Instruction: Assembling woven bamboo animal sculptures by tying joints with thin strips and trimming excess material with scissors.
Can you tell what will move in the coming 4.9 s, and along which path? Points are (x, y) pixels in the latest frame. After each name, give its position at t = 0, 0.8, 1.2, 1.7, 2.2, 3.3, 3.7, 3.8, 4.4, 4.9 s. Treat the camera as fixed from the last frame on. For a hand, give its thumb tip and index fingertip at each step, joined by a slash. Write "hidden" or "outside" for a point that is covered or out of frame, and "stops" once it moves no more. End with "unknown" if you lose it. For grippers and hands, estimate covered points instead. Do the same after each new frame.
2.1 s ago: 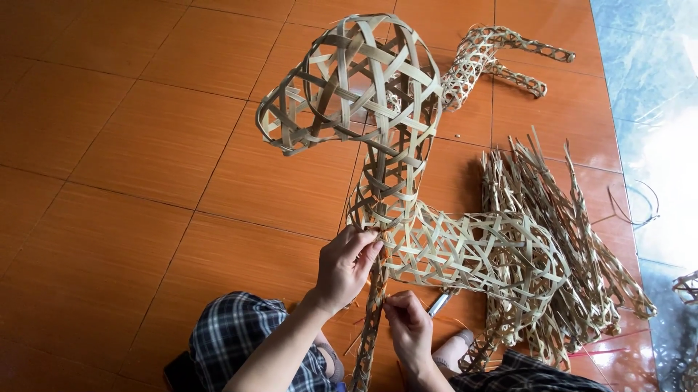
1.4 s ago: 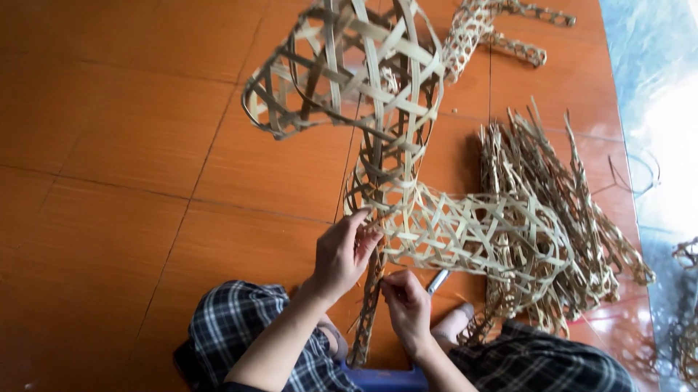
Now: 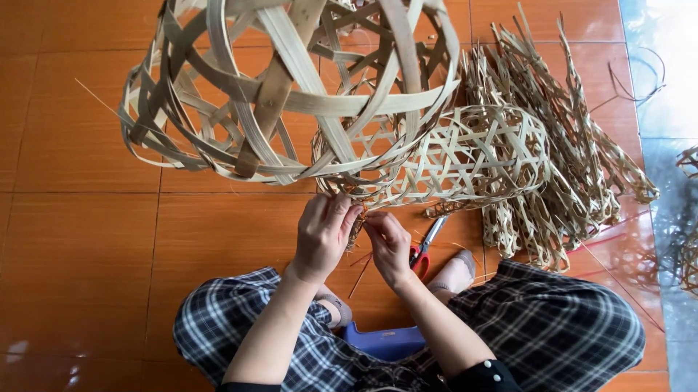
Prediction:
large woven bamboo animal sculpture: (365, 125) (357, 133) (358, 127) (348, 110) (344, 118) (354, 127) (358, 132) (354, 131) (348, 133) (348, 132)
thin orange tying strip: hidden hidden (376, 233) (360, 242) (376, 237) (372, 232) (367, 238) (369, 237) (371, 240) (373, 241)
left hand: (359, 208)/(352, 196) (358, 207)/(352, 197) (351, 213)/(347, 184) (349, 193)/(322, 160) (348, 200)/(321, 168) (353, 205)/(337, 185) (354, 209)/(341, 190) (353, 207)/(334, 191) (368, 213)/(320, 179) (365, 202)/(308, 174)
right hand: (366, 222)/(366, 223) (355, 230)/(359, 216) (370, 271)/(366, 265) (385, 261)/(373, 260) (390, 234)/(382, 231) (380, 221)/(373, 215) (377, 223)/(371, 225) stops

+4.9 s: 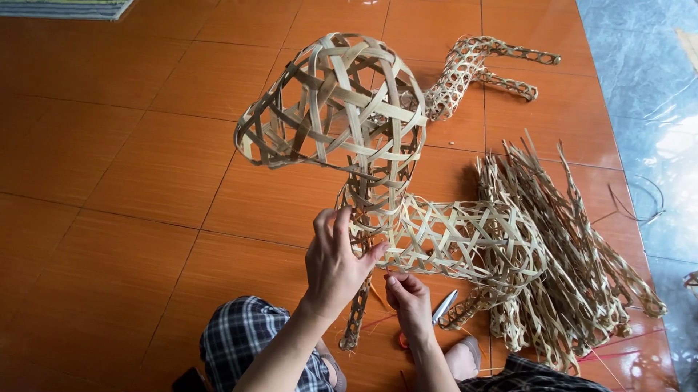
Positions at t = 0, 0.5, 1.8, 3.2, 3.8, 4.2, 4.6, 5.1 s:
left hand: (386, 241)/(347, 210) (369, 233)/(358, 209) (382, 247)/(360, 214) (374, 242)/(355, 217) (379, 246)/(355, 225) (367, 239)/(362, 226) (365, 240)/(360, 232) (365, 243)/(362, 232)
right hand: (390, 278)/(386, 279) (394, 279)/(391, 283) (396, 279)/(396, 285) (388, 282)/(396, 294) (388, 281)/(394, 291) (387, 278)/(389, 291) (387, 280)/(388, 290) (392, 278)/(386, 280)

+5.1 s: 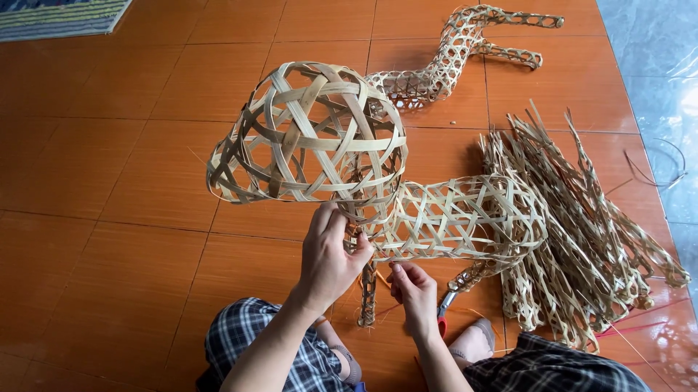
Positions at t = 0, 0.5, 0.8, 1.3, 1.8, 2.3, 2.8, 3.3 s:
large woven bamboo animal sculpture: (373, 185) (376, 187) (377, 188) (377, 187) (374, 189) (385, 187) stops
thin orange tying strip: (387, 260) (389, 262) (389, 262) (390, 261) (392, 246) (384, 220) stops
left hand: (359, 234)/(354, 223) (369, 233)/(356, 226) (371, 232)/(356, 228) (368, 232)/(359, 228) (371, 223)/(369, 222) (381, 220)/(379, 220) stops
right hand: (395, 266)/(390, 268) (395, 268)/(386, 277) (395, 268)/(386, 276) (397, 266)/(388, 273) (401, 254)/(391, 259) (395, 226)/(391, 221) stops

